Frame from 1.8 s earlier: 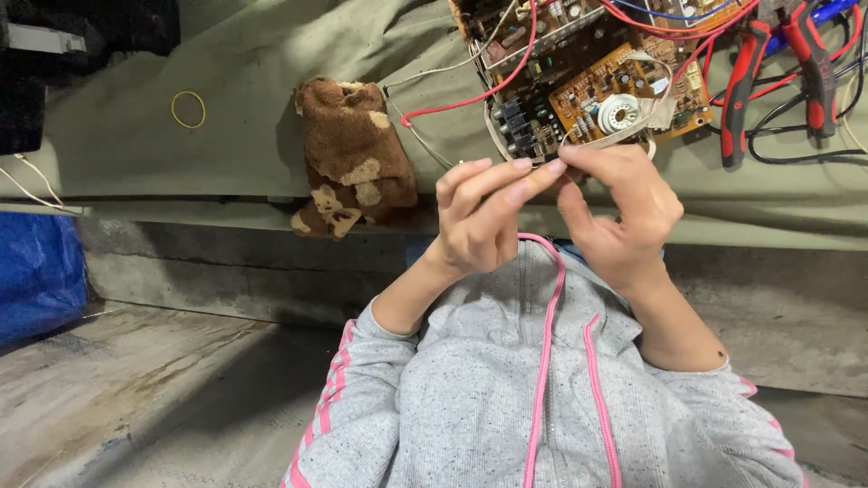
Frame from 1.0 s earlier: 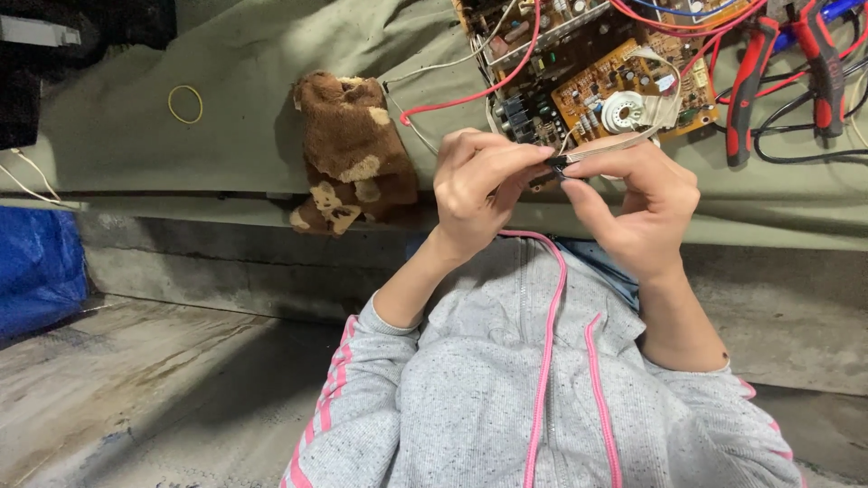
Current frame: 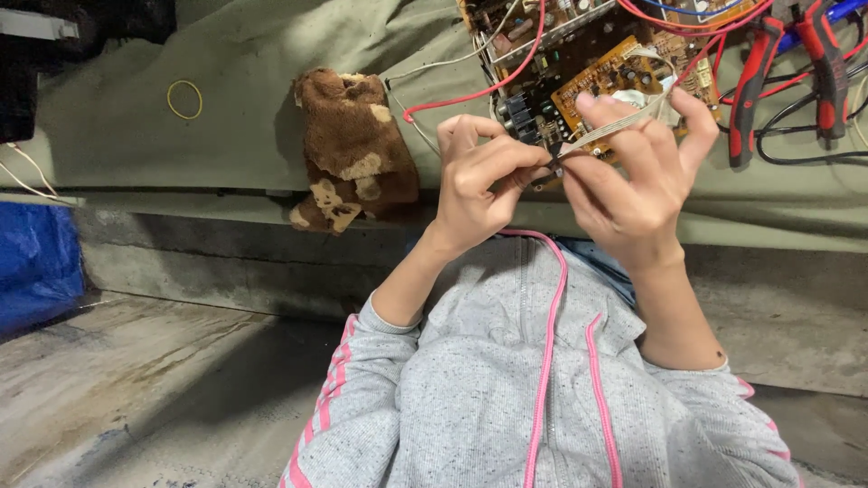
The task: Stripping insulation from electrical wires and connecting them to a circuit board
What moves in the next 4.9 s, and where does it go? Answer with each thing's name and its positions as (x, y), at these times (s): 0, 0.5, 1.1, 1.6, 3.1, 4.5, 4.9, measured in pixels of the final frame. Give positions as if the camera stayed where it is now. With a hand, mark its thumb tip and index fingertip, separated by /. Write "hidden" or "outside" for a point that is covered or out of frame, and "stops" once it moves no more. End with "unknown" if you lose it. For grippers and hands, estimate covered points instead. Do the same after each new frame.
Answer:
long white ribbon cable: (640, 115) (641, 145) (629, 135) (625, 137) (652, 137) (641, 135) (643, 136)
piece of black tape: (555, 161) (529, 164) (527, 173) (526, 180) hidden (551, 173) (554, 169)
left hand: (540, 172)/(545, 163) (526, 178)/(544, 172) (535, 180)/(529, 162) (549, 208)/(527, 199) (540, 188)/(511, 209) (550, 188)/(535, 189) (549, 178)/(540, 133)
right hand: (564, 151)/(567, 150) (546, 162)/(542, 156) (540, 191)/(536, 165) (544, 185)/(550, 175) (591, 155)/(601, 155) (569, 194)/(588, 139) (561, 181)/(581, 156)

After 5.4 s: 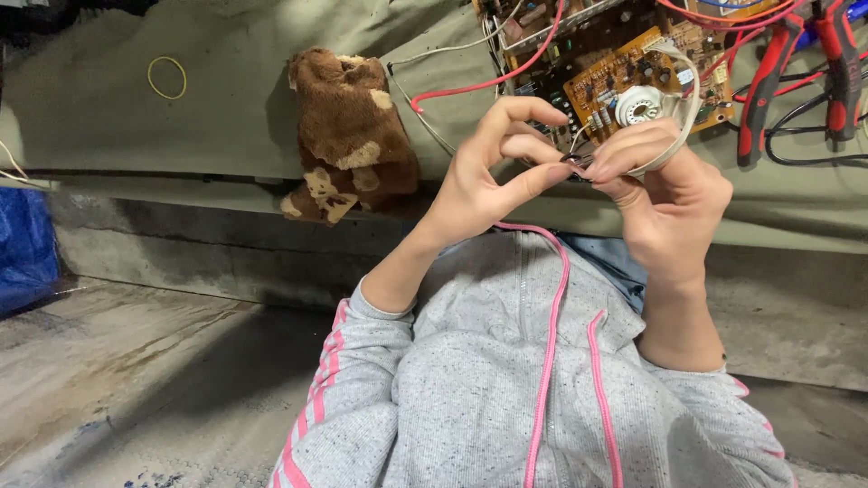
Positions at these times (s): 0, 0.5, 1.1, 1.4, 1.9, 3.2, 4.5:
red and black pliers: (804, 50) (804, 50) (804, 50) (804, 50) (804, 50) (804, 50) (827, 159)
long white ribbon cable: (684, 134) (682, 130) (688, 128) (689, 123) (678, 124) (756, 148) (756, 148)
piece of black tape: (578, 161) (547, 184) (584, 162) (586, 152) (591, 207) (581, 206) (475, 204)
left hand: (558, 179)/(554, 115) (557, 199)/(520, 175) (592, 204)/(587, 193) (595, 213)/(597, 198) (578, 234)/(576, 222) (562, 205)/(577, 187) (486, 215)/(459, 153)
right hand: (587, 174)/(601, 175) (583, 175)/(604, 164) (595, 162)/(619, 154) (594, 170)/(615, 155) (589, 167)/(617, 162) (796, 170)/(785, 145) outside

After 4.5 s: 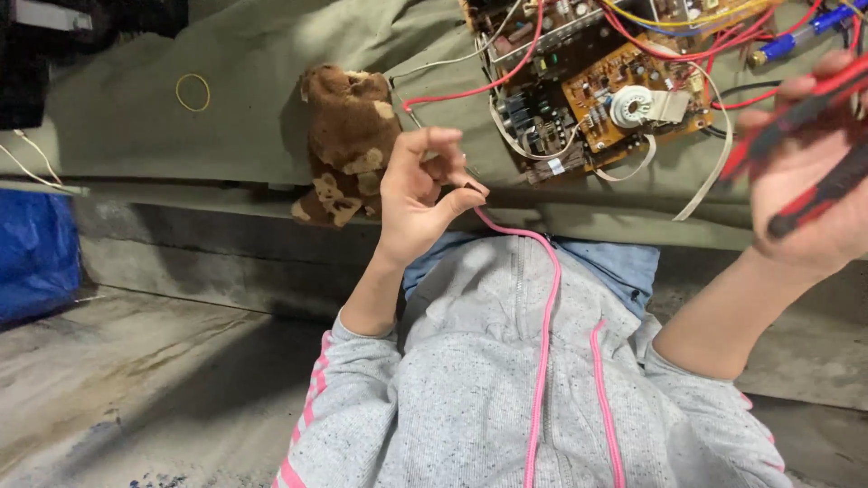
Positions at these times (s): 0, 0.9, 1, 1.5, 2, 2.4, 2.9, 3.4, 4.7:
red and black pliers: (821, 142) (665, 229) (654, 242) (593, 247) (606, 241) (624, 236) stops
short grey-white wire lead: (513, 145) (513, 145) (513, 145) (513, 145) (513, 145) (590, 165) (597, 169) (595, 174) (595, 176)
left hand: (482, 198)/(455, 137) (563, 216)/(577, 204) (558, 222)/(563, 214) (374, 262)/(371, 261) (520, 150)/(533, 115) (578, 171)/(585, 149) (579, 176)/(582, 158) (577, 180)/(580, 163) (603, 195)/(608, 159)
right hand: outside/(866, 70) (679, 300)/(664, 257) (668, 309)/(656, 271) (624, 305)/(605, 272) (613, 291)/(600, 259) (622, 277)/(623, 257) (610, 270)/(609, 240) (603, 262)/(607, 237) (607, 232)/(614, 225)

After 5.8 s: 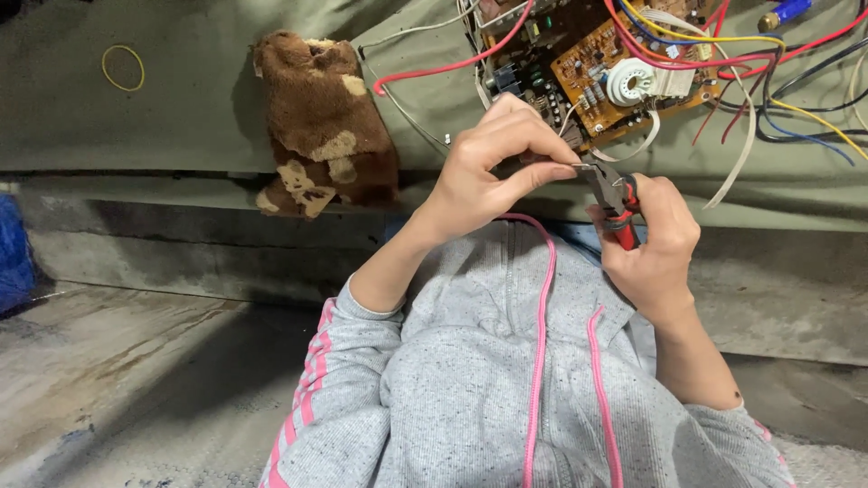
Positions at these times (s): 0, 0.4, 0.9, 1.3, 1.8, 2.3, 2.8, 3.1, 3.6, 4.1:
red and black pliers: (616, 206) (646, 195) (632, 210) (631, 211) (634, 217) (640, 214) (632, 210) (623, 241) (631, 235) (641, 224)
short grey-white wire lead: (578, 165) (580, 157) (584, 174) (577, 177) (570, 183) (570, 184) (572, 176) (579, 176) (593, 172) (588, 176)
left hand: (565, 175)/(571, 167) (563, 169)/(573, 162) (567, 178)/(571, 177) (562, 175)/(559, 179) (558, 178)/(553, 180) (557, 179)/(550, 182) (563, 174)/(560, 175) (567, 176)/(563, 174) (580, 169)/(591, 156) (582, 171)/(575, 166)
right hand: (599, 211)/(620, 181) (651, 207)/(668, 163) (626, 241)/(605, 211) (633, 243)/(612, 204) (653, 245)/(624, 183) (669, 241)/(650, 186) (618, 229)/(631, 221) (609, 258)/(627, 280) (616, 260)/(611, 277) (628, 250)/(602, 232)

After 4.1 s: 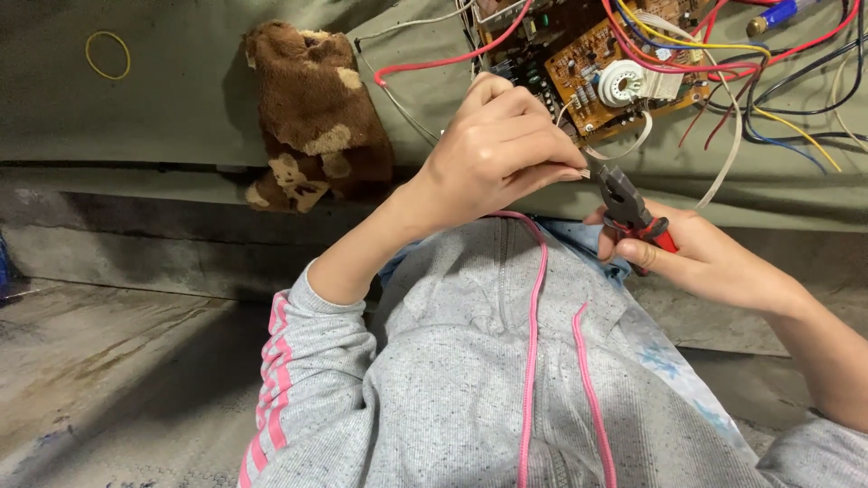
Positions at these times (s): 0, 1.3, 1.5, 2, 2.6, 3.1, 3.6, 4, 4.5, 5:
red and black pliers: (633, 221) (631, 211) (635, 205) (626, 187) (667, 169) (672, 174) (635, 203) (604, 212) (577, 221) (561, 224)
short grey-white wire lead: (586, 172) (586, 168) (586, 163) (575, 155) (577, 153) (579, 162) (573, 167) (562, 167) (552, 165) (542, 166)
left hand: (580, 166)/(573, 162) (572, 163)/(579, 162) (569, 168)/(576, 160) (567, 164)/(567, 154) (562, 159)/(563, 159) (563, 164)/(563, 168) (561, 172)/(560, 174) (565, 184)/(565, 180) (549, 176)/(551, 182) (538, 175)/(539, 184)
right hand: (621, 247)/(595, 229) (613, 239)/(615, 223) (618, 228)/(619, 196) (628, 199)/(628, 159) (681, 117)/(718, 113) (702, 118)/(725, 113) (629, 208)/(625, 174) (584, 242)/(583, 241) (558, 250)/(564, 259) (539, 253)/(539, 259)

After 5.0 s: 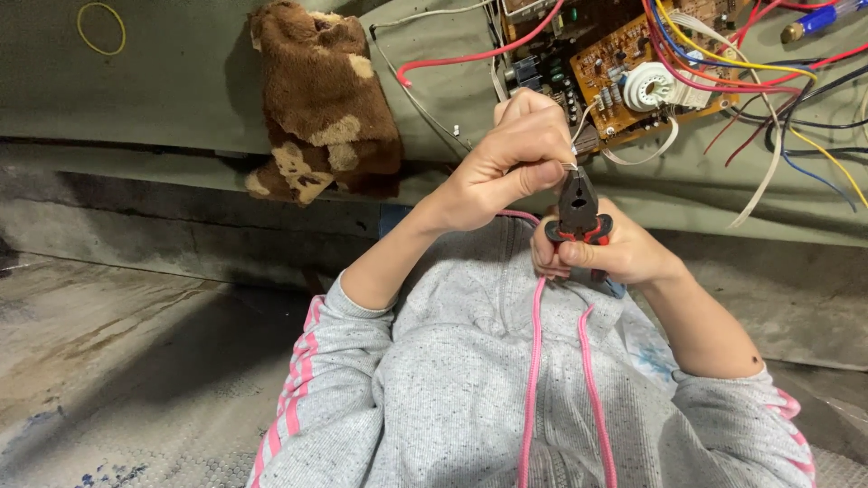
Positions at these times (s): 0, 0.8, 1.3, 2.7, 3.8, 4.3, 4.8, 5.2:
red and black pliers: (580, 226) (605, 204) (623, 223) (605, 252) (606, 249) (613, 224) (633, 207) (621, 232)
short grey-white wire lead: (568, 167) (497, 149) (559, 143) (574, 187) (579, 189) (588, 168) (566, 145) (580, 159)
left hand: (565, 176)/(563, 185) (552, 147)/(497, 158) (557, 149)/(598, 130) (572, 188)/(582, 181) (579, 187)/(580, 178) (583, 170)/(585, 165) (567, 158)/(562, 159) (576, 163)/(596, 163)
right hand: (558, 256)/(555, 261) (570, 222)/(568, 228) (616, 250)/(549, 226) (601, 283)/(546, 254) (601, 278)/(569, 291) (591, 242)/(582, 233) (603, 216)/(599, 199) (605, 246)/(572, 202)

